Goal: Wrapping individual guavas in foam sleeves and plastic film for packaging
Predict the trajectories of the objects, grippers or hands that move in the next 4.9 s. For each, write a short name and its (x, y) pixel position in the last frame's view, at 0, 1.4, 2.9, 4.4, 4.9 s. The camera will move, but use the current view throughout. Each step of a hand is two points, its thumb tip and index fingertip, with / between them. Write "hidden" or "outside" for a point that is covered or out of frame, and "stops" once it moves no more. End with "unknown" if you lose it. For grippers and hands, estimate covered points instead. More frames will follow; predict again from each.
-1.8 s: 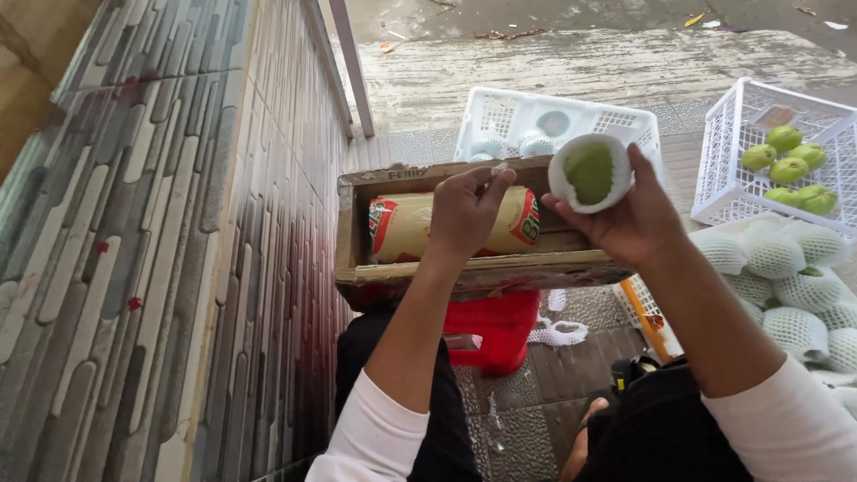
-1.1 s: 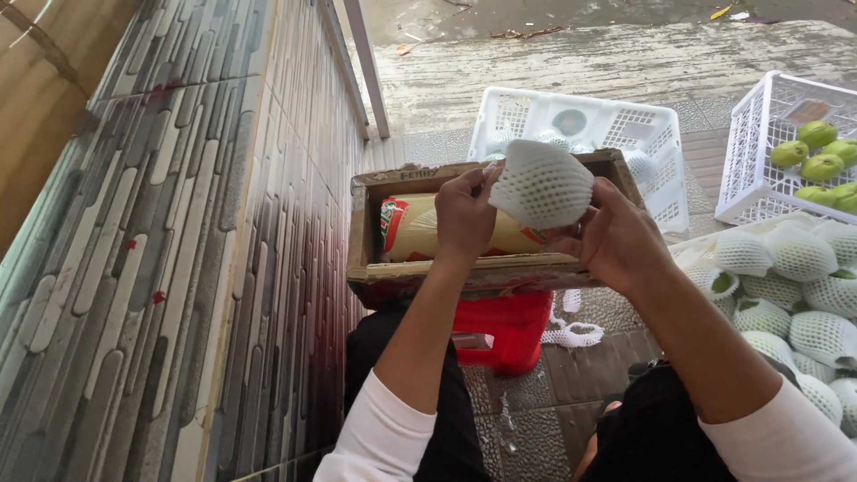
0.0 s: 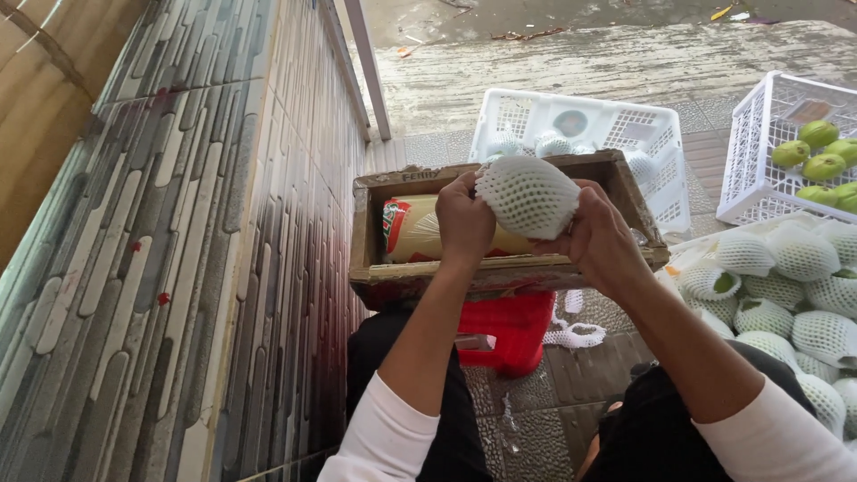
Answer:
guava in white foam sleeve: (528, 197) (506, 236) (510, 258) (509, 327) (511, 334)
roll of plastic film: (435, 226) (435, 225) (489, 233) stops
small red-handled knife: hidden (621, 244) (621, 244) (621, 244) (627, 191)
left hand: (488, 187)/(500, 180) (583, 111)/(571, 118) (468, 227)/(478, 251) (494, 325)/(496, 303) (499, 334)/(488, 312)
right hand: (589, 189)/(559, 178) (504, 200)/(504, 221) (486, 275)/(498, 259) (623, 240)/(607, 222) (636, 203)/(636, 197)

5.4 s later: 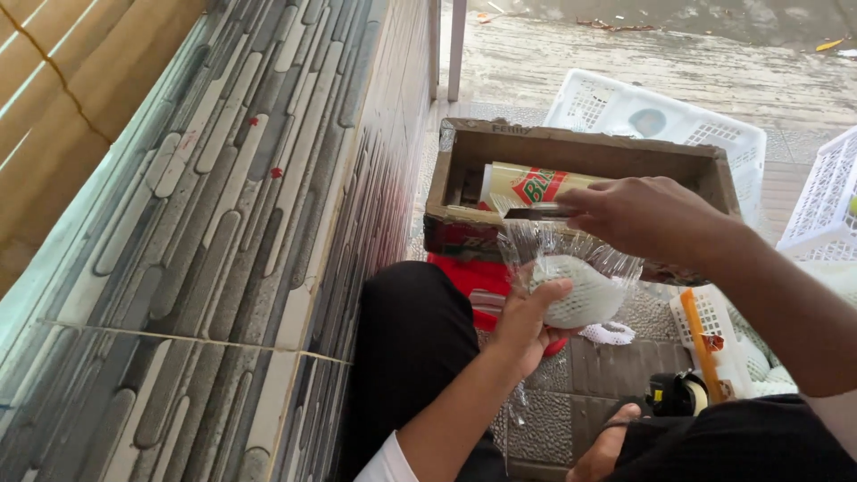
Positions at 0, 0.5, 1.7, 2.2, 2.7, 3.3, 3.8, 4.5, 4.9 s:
guava in white foam sleeve: (576, 291) (575, 290) (571, 289) (601, 272) (588, 287) (607, 293) (591, 298) (595, 306) (589, 315)
small red-handled knife: (542, 210) (559, 217) hidden (735, 232) stops
left hand: (568, 285)/(546, 263) (561, 285)/(542, 261) (552, 298)/(537, 248) (562, 244)/(560, 238) (553, 263)/(550, 270) (601, 243)/(598, 242) (584, 304)/(618, 236) (593, 336)/(595, 305) (579, 276)/(570, 278)
right hand: (576, 228)/(556, 208) (594, 227)/(590, 221) (682, 214)/(696, 187) (576, 306)/(622, 224) (571, 331)/(601, 240) (569, 336)/(585, 259) (566, 340)/(575, 265) (573, 347)/(573, 275) (573, 356)/(570, 283)

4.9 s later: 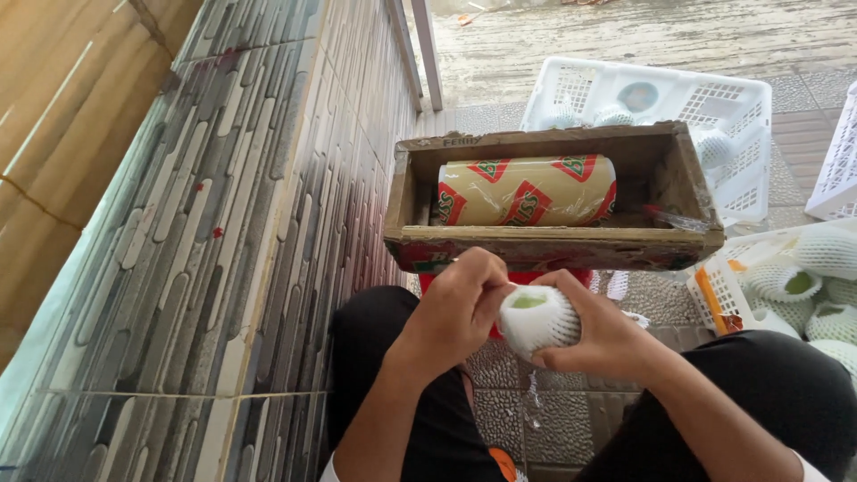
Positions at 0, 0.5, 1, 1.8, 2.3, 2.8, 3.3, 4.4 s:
guava in white foam sleeve: (538, 323) (536, 345) (544, 349) (535, 325) (534, 335) (530, 307) (541, 310) (573, 299)
left hand: (513, 287)/(504, 290) (514, 293)/(516, 297) (517, 335)/(522, 311) (456, 281)/(462, 278) (485, 284)/(488, 285) (484, 277)/(489, 274) (485, 283)/(498, 281) (563, 326)/(551, 305)
right hand: (534, 364)/(528, 288) (535, 383)/(519, 311) (554, 376)/(521, 320) (558, 362)/(528, 281) (575, 287)/(494, 326) (580, 283)/(510, 277) (606, 268)/(572, 278) (545, 341)/(578, 258)

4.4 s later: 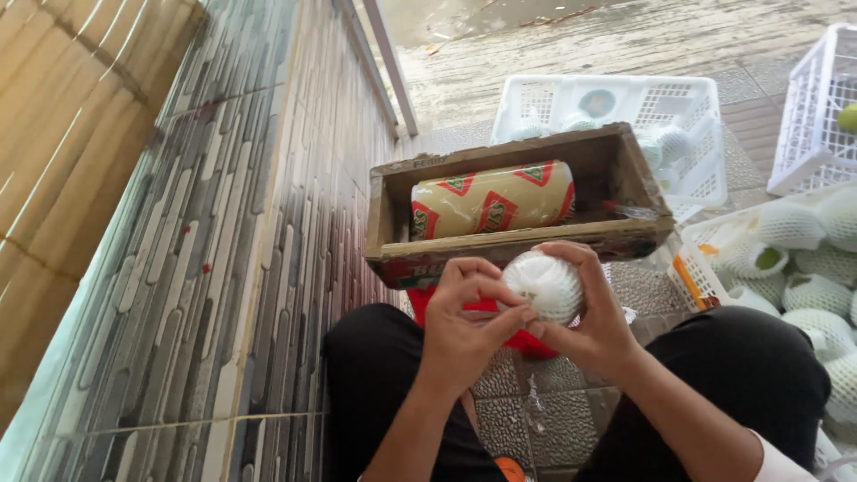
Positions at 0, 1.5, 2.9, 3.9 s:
guava in white foam sleeve: (542, 288) (553, 313) (587, 321) (583, 322)
left hand: (534, 312)/(521, 295) (542, 336)/(537, 266) (605, 351)/(594, 289) (599, 352)/(587, 292)
right hand: (524, 330)/(545, 251) (727, 418)/(713, 424) (599, 332)/(603, 364) (689, 317)/(708, 360)

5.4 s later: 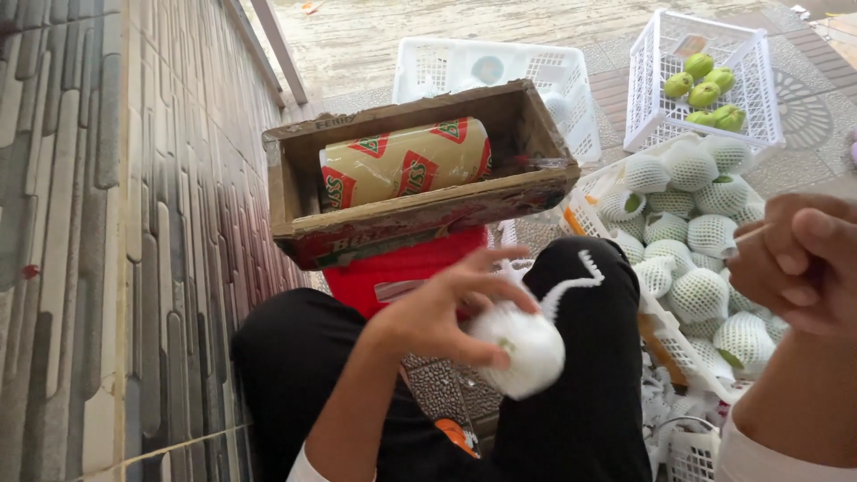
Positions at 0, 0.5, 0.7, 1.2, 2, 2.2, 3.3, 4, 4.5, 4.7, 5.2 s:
guava in white foam sleeve: (517, 348) (532, 294) (539, 294) (548, 298) (540, 295) (541, 296) (539, 295) (526, 287) (562, 272) (546, 282) (540, 278)
left hand: (505, 361)/(530, 317) (568, 309)/(546, 262) (565, 309)/(542, 259) (569, 316)/(544, 264) (561, 308)/(539, 260) (561, 309)/(540, 261) (511, 274)/(527, 263) (493, 265)/(513, 259) (533, 287)/(521, 247) (523, 297)/(524, 274) (505, 276)/(501, 273)
right hand: (799, 218)/(796, 272) (549, 276)/(565, 303) (559, 284)/(572, 311) (585, 292)/(603, 322) (552, 284)/(590, 317) (559, 288)/(600, 318) (568, 303)/(598, 317) (572, 291)/(576, 297) (604, 261)/(552, 240) (594, 269)/(525, 263) (578, 261)/(527, 261)

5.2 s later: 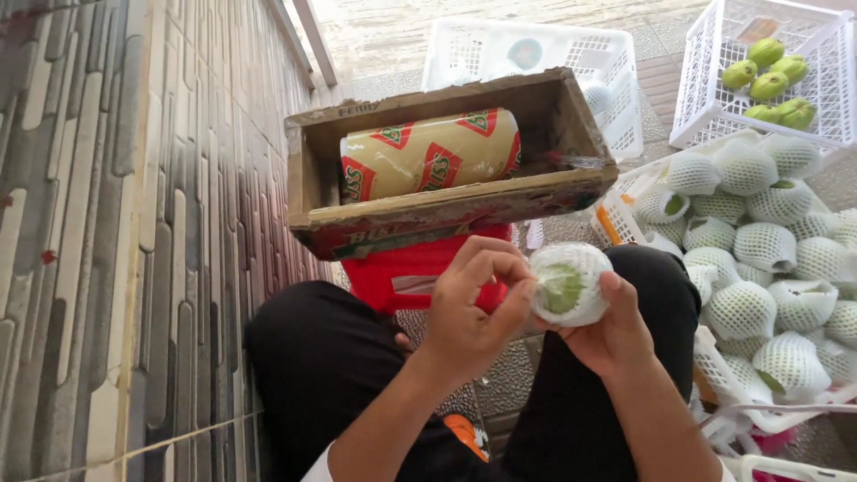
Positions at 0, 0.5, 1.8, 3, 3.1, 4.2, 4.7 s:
guava in white foam sleeve: (569, 284) (559, 284) (560, 285) (554, 305) (541, 304) (558, 310) (538, 332)
left hand: (531, 282)/(527, 278) (526, 267)/(516, 267) (524, 273)/(522, 276) (504, 268)/(516, 267) (494, 258)/(498, 249) (525, 288)/(534, 277) (525, 287)/(530, 273)
right hand: (613, 267)/(556, 262) (597, 261)/(553, 267) (599, 265)/(552, 274) (616, 299)/(533, 280) (547, 354)/(563, 264) (585, 265)/(534, 269) (602, 324)/(481, 323)

